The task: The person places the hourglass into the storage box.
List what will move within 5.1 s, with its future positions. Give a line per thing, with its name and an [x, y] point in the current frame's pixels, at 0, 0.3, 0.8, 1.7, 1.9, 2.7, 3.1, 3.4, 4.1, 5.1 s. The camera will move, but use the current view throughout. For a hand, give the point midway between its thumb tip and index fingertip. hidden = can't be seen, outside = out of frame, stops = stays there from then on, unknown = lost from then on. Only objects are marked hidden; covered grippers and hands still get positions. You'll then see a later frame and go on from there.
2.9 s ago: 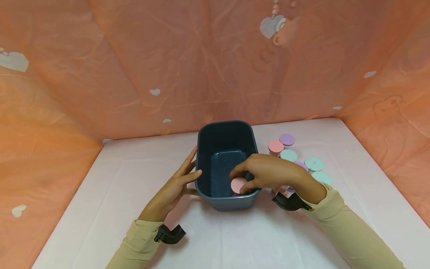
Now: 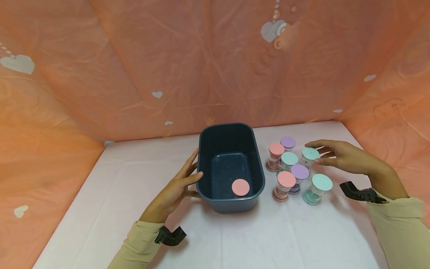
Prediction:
mint green hourglass: [307, 161] [307, 160] [307, 160] [307, 160] [307, 157] [309, 154] [309, 152] [309, 150] [309, 146] [306, 138]
right hand: [308, 156] [306, 156] [306, 156] [306, 155] [306, 152] [307, 146] [307, 145] [308, 141] [310, 137] [307, 129]

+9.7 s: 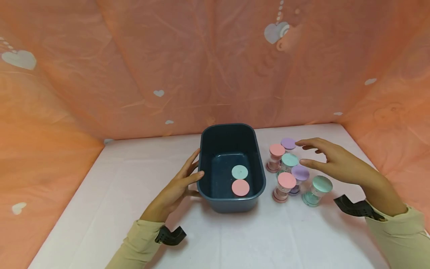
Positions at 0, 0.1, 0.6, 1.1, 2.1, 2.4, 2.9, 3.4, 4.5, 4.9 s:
mint green hourglass: [317, 191] [317, 191] [317, 190] [315, 186] [307, 162] [306, 163] [307, 157] [311, 153] [283, 146] [262, 150]
right hand: [295, 155] [301, 158] [311, 184] [312, 183] [302, 160] [302, 160] [305, 151] [310, 144] [282, 135] [261, 141]

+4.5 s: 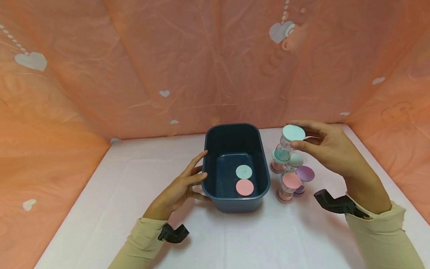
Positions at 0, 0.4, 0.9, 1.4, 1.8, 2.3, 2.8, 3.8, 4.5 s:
mint green hourglass: [288, 145] [267, 150] [234, 166] [224, 184] [228, 190] stops
right hand: [287, 135] [266, 141] [230, 161] [217, 184] [221, 194] [221, 191] [229, 179] [291, 140] [290, 146]

